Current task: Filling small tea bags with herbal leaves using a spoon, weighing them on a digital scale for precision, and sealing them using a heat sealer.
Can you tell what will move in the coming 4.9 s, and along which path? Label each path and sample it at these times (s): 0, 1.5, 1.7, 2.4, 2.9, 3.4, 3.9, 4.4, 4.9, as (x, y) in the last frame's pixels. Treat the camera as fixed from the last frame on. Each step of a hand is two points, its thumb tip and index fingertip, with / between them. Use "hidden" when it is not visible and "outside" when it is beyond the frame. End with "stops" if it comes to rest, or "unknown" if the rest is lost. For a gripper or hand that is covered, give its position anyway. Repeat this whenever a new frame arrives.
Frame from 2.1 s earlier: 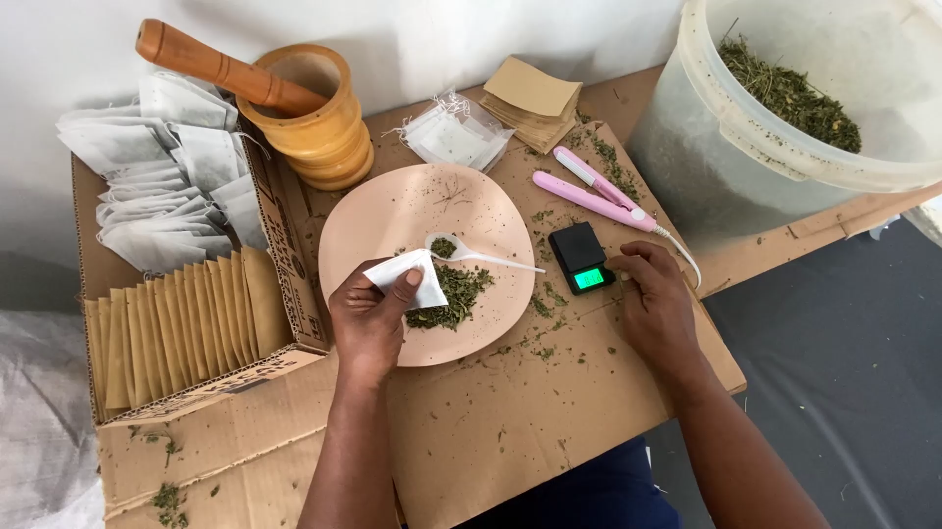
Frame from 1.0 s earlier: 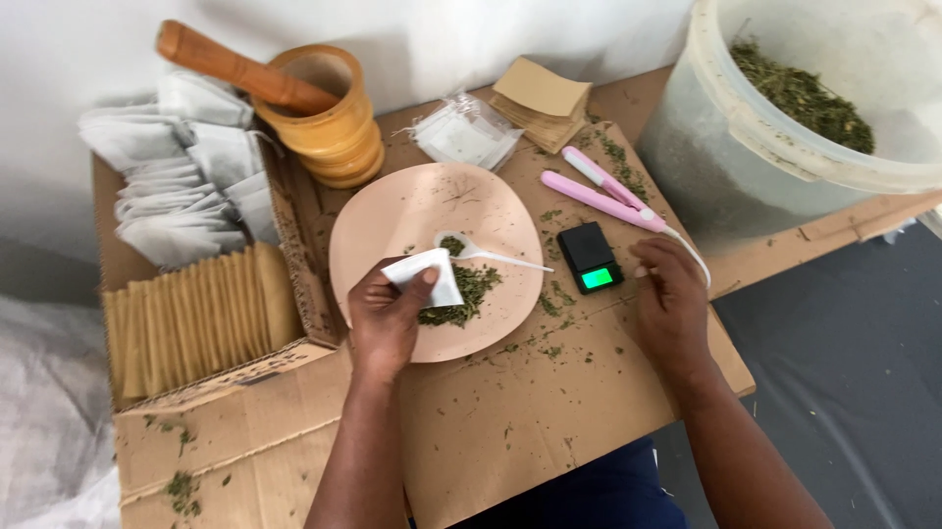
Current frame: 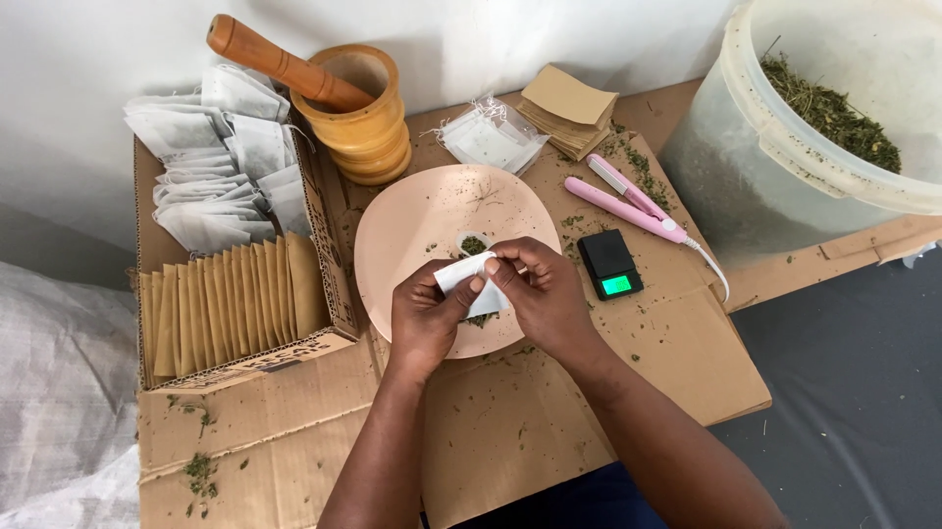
white tea bag: (474, 281) (606, 245) stops
left hand: (479, 281)/(474, 268) (462, 271)/(468, 256) (462, 270)/(468, 255) (438, 259)/(444, 251) stops
right hand: (489, 256)/(484, 254) (630, 221)/(623, 214) (634, 221)/(624, 211) (701, 274)/(694, 260) (693, 274)/(685, 261) (688, 274)/(682, 263) (678, 271)/(673, 259) (625, 210)/(613, 201) (606, 218)/(596, 221)

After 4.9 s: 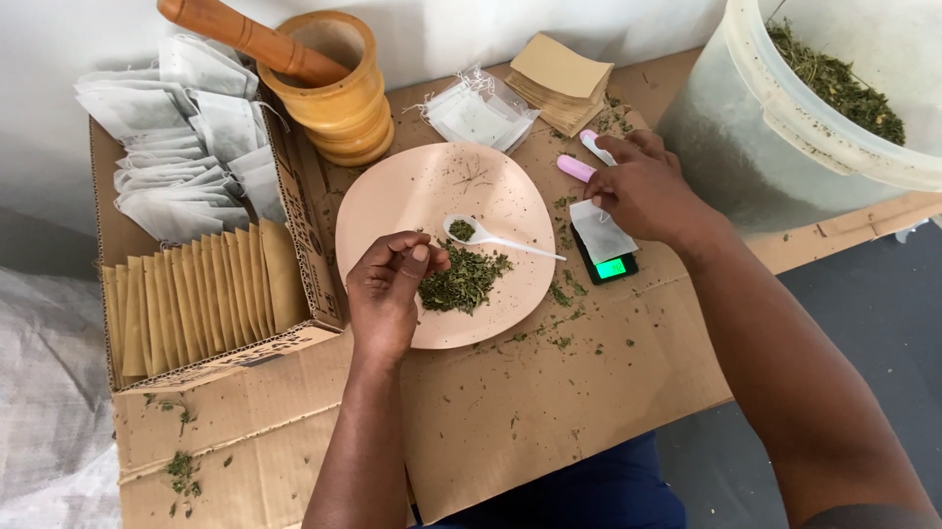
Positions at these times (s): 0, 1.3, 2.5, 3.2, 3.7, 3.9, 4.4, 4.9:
white tea bag: (601, 232) (430, 257) (433, 256) (434, 255) (434, 255) (435, 255) (438, 259) (466, 274)
left hand: (422, 247)/(426, 240) (444, 262)/(438, 251) (447, 255)/(442, 245) (448, 256)/(442, 248) (450, 255)/(444, 246) (449, 255)/(445, 247) (454, 258)/(450, 250) (482, 275)/(479, 266)
right hand: (599, 199)/(589, 202) (549, 202)/(527, 179) (630, 236)/(615, 232) (671, 239)/(637, 247) (668, 240)/(635, 255) (664, 240)/(633, 256) (679, 239)/(640, 247) (492, 277)/(490, 249)

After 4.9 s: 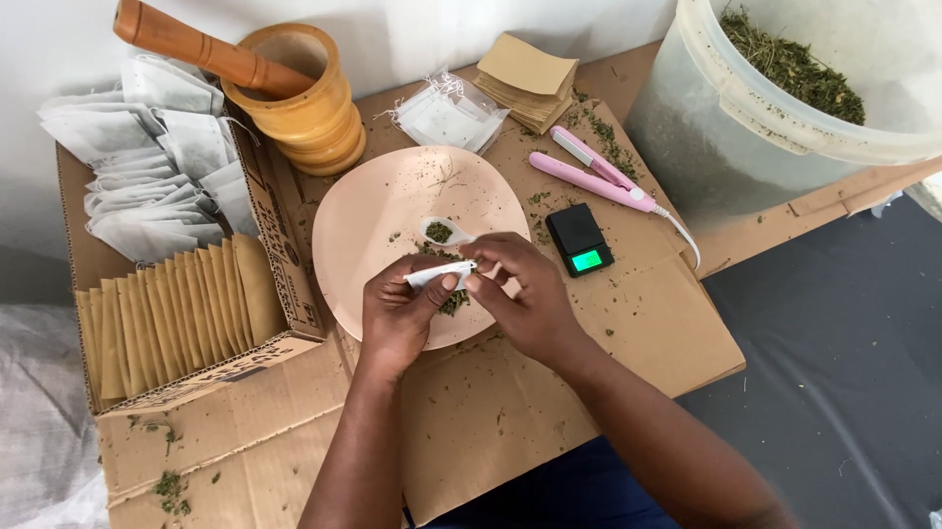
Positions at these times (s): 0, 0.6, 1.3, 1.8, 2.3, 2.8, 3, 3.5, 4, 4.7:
white tea bag: (442, 275) (535, 243) (580, 215) stops
left hand: (458, 275)/(455, 266) (439, 276)/(433, 238) (444, 277)/(441, 240) (444, 276)/(441, 241) (421, 263)/(421, 243) (421, 261)/(423, 242) (422, 262)/(424, 243) (424, 263)/(425, 244) (423, 263)/(425, 244) (417, 261)/(417, 242)
right hand: (467, 277)/(464, 248) (558, 235)/(562, 233) (598, 193)/(596, 196) (597, 193)/(596, 179) (651, 220)/(640, 207) stops

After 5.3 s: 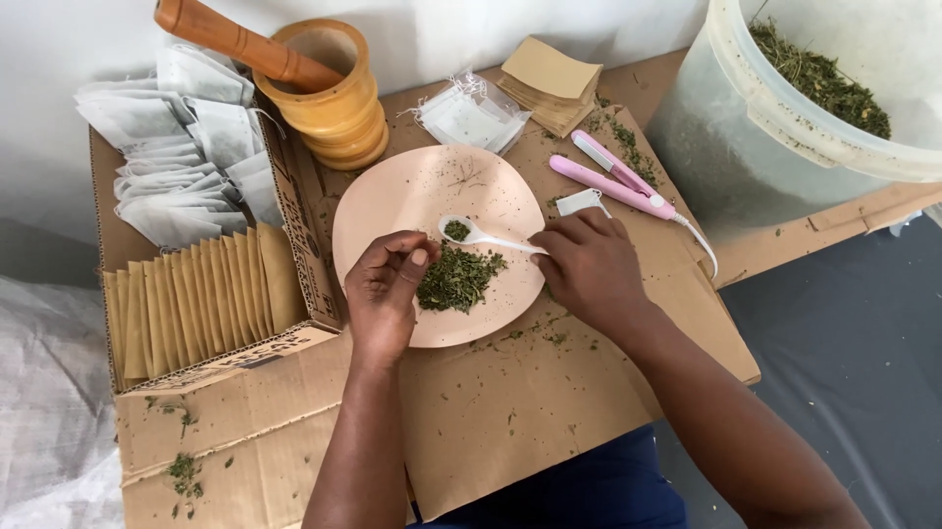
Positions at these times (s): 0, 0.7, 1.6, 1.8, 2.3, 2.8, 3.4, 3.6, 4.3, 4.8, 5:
white tea bag: (581, 204) (581, 204) (581, 204) (582, 211) (584, 226) (565, 202) (400, 263) (404, 259) (396, 248) stops
white plastic spoon: (484, 238) (472, 239) (482, 245) (484, 247) (484, 247) (484, 247) (484, 247) (484, 247) (481, 247) (492, 213) (501, 244)
left hand: (422, 253)/(423, 237) (418, 253)/(419, 236) (422, 253)/(423, 236) (421, 252)/(422, 236) (422, 253)/(422, 239) (427, 259)/(429, 239) (443, 255)/(428, 237) (428, 250)/(418, 241) (408, 245)/(409, 245) (409, 245)/(409, 246) (420, 246)/(416, 248)
right hand: (536, 254)/(533, 240) (515, 250)/(513, 241) (516, 249)/(518, 245) (548, 217)/(544, 212) (579, 192)/(567, 194) (596, 177)/(579, 179) (446, 228)/(428, 231) (458, 215)/(442, 211) (502, 260)/(491, 245) (484, 235)/(484, 216) (453, 253)/(455, 221)

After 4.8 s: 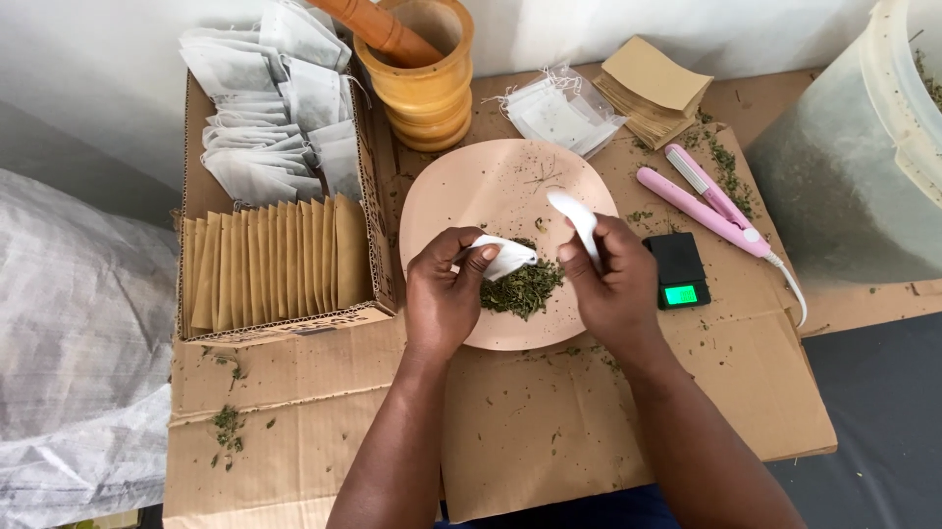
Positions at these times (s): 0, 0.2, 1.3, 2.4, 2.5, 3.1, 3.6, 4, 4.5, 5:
white plastic spoon: (580, 223) (586, 259) (589, 271) (556, 231) (556, 232) (548, 237) (548, 259) (558, 259) (573, 241) (579, 242)
left hand: (490, 244)/(488, 245) (501, 248)/(497, 248) (518, 258)/(505, 243) (486, 242)/(480, 231) (488, 243)/(481, 232) (494, 244)/(486, 233) (503, 250)/(496, 236) (503, 253)/(495, 234) (492, 257)/(476, 219) (498, 263)/(487, 223)
right hand: (570, 246)/(573, 226) (536, 261)/(543, 227) (530, 269)/(544, 244) (584, 244)/(576, 225) (583, 244)/(574, 228) (580, 244)/(570, 231) (571, 260)/(560, 247) (589, 261)/(589, 248) (626, 233)/(611, 235) (629, 235)/(617, 240)

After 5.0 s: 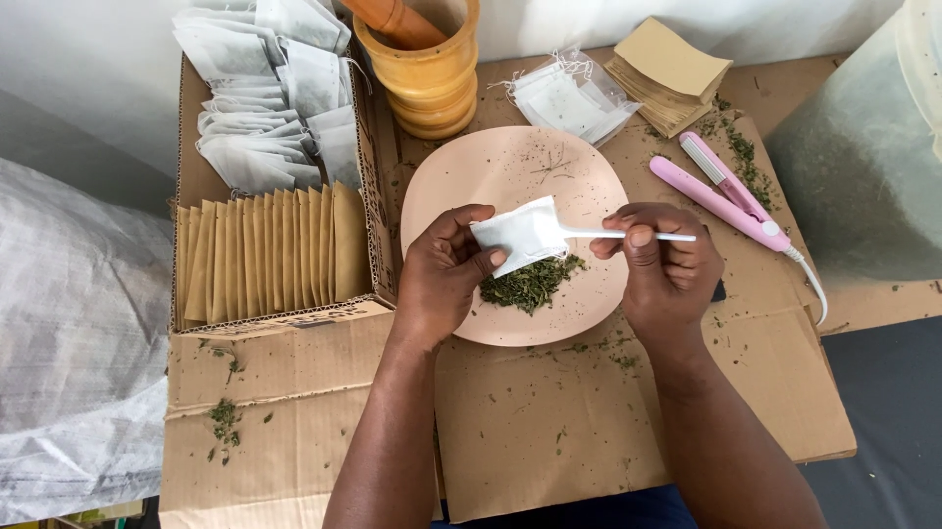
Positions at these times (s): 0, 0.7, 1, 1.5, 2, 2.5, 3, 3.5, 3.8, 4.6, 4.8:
white tea bag: (521, 235) (522, 233) (523, 235) (526, 235) (520, 232) (522, 233) (516, 230) (498, 211) (471, 199) (459, 204) (464, 207)
white plastic spoon: (587, 234) (592, 229) (584, 234) (593, 228) (600, 219) (594, 223) (600, 215) (609, 204) (605, 200) (581, 264) (579, 267)
left hand: (502, 255)/(491, 213) (502, 255)/(491, 211) (503, 258)/(492, 210) (502, 257)/(496, 215) (499, 254)/(493, 210) (499, 256)/(493, 213) (494, 251)/(486, 208) (478, 237)/(459, 193) (475, 229)/(453, 189) (477, 228)/(469, 209) (480, 231)/(472, 211)
right hand: (641, 226)/(628, 232) (650, 231)/(634, 228) (636, 229)/(624, 230) (656, 210)/(636, 217) (675, 200)/(652, 209) (665, 200)/(643, 208) (683, 192)/(658, 203) (698, 188)/(672, 199) (687, 194)/(667, 203) (630, 296)/(629, 286) (625, 320)/(627, 303)

